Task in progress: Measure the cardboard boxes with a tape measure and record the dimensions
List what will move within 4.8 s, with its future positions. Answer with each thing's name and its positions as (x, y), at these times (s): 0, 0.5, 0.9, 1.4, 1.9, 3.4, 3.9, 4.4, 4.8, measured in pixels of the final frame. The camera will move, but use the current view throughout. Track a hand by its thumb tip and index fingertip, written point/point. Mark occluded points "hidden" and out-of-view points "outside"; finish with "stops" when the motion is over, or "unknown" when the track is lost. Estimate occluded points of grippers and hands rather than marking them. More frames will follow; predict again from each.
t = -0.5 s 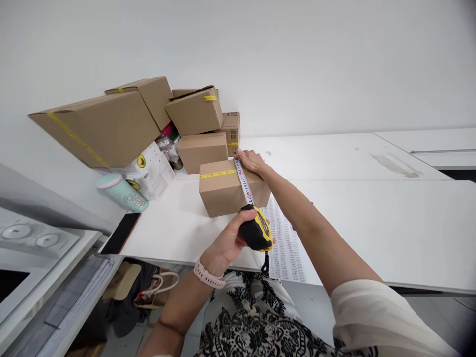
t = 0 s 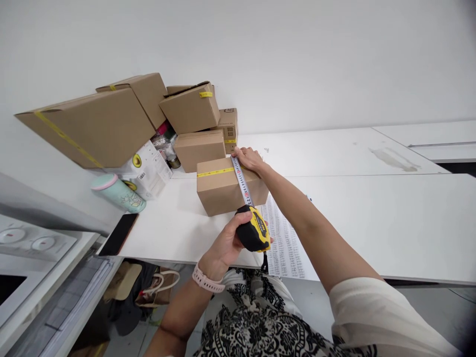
yellow and black tape measure: (253, 229) (249, 234) (249, 244) (249, 230) (243, 224) (235, 224) stops
black and white pen: hidden (293, 219) (293, 219) (292, 209) (322, 196) (317, 197) stops
left hand: (252, 213)/(257, 214) (253, 222)/(254, 213) (264, 254)/(247, 209) (251, 241)/(250, 206) (245, 231)/(244, 204) (296, 218)/(298, 212) stops
right hand: (235, 147)/(233, 158) (238, 144)/(234, 155) (255, 166)/(249, 168) (286, 206)/(291, 204) (315, 196)/(308, 190) (296, 198)/(303, 202) stops

